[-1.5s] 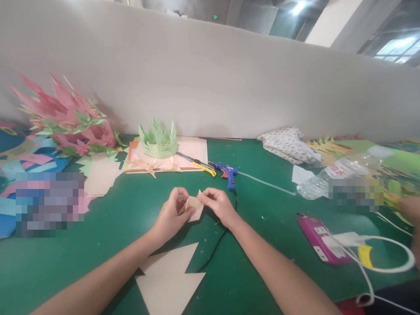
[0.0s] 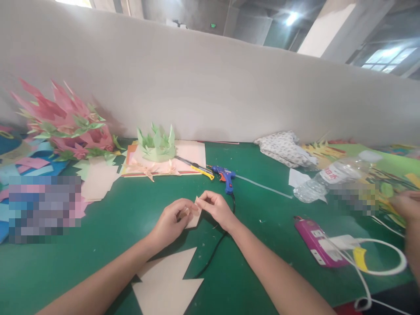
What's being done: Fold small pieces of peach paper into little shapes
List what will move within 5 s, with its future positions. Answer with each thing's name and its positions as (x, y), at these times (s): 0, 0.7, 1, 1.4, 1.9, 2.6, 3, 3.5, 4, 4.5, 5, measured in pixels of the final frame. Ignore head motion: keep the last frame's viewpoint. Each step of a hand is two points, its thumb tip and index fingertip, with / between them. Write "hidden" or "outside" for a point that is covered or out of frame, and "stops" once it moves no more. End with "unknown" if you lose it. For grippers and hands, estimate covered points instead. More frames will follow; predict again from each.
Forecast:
small folded peach paper piece: (194, 215) (194, 217) (193, 215) (193, 215) (192, 218) (189, 218) (191, 220) (188, 209) (192, 211) (186, 204) (186, 203)
left hand: (189, 214)/(196, 211) (186, 216)/(194, 211) (186, 216)/(193, 214) (186, 216)/(192, 209) (188, 218)/(190, 219) (190, 213)/(187, 202) (194, 211)/(186, 203) (191, 203)/(181, 198) (191, 208)/(192, 208) (186, 205)/(189, 200) (188, 207)/(188, 198)
right hand: (197, 200)/(201, 205) (196, 200)/(199, 205) (196, 201)/(200, 207) (198, 200)/(203, 208) (198, 202)/(200, 208) (195, 204)/(196, 207) (196, 204)/(200, 209) (195, 201)/(198, 208) (195, 201)/(198, 208) (191, 206)/(198, 218) (190, 206)/(198, 218)

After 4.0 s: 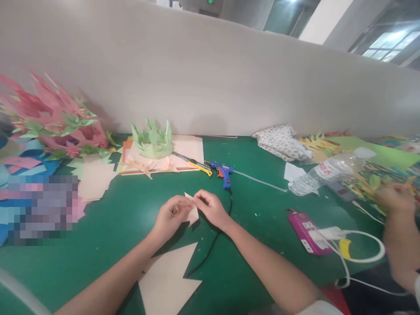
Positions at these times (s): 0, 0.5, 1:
small folded peach paper piece: (191, 209) (185, 203) (184, 201)
left hand: (189, 207)/(191, 206) (185, 204)/(187, 198) (187, 205)/(186, 196)
right hand: (194, 200)/(196, 206) (189, 204)/(196, 216) (189, 205)/(196, 215)

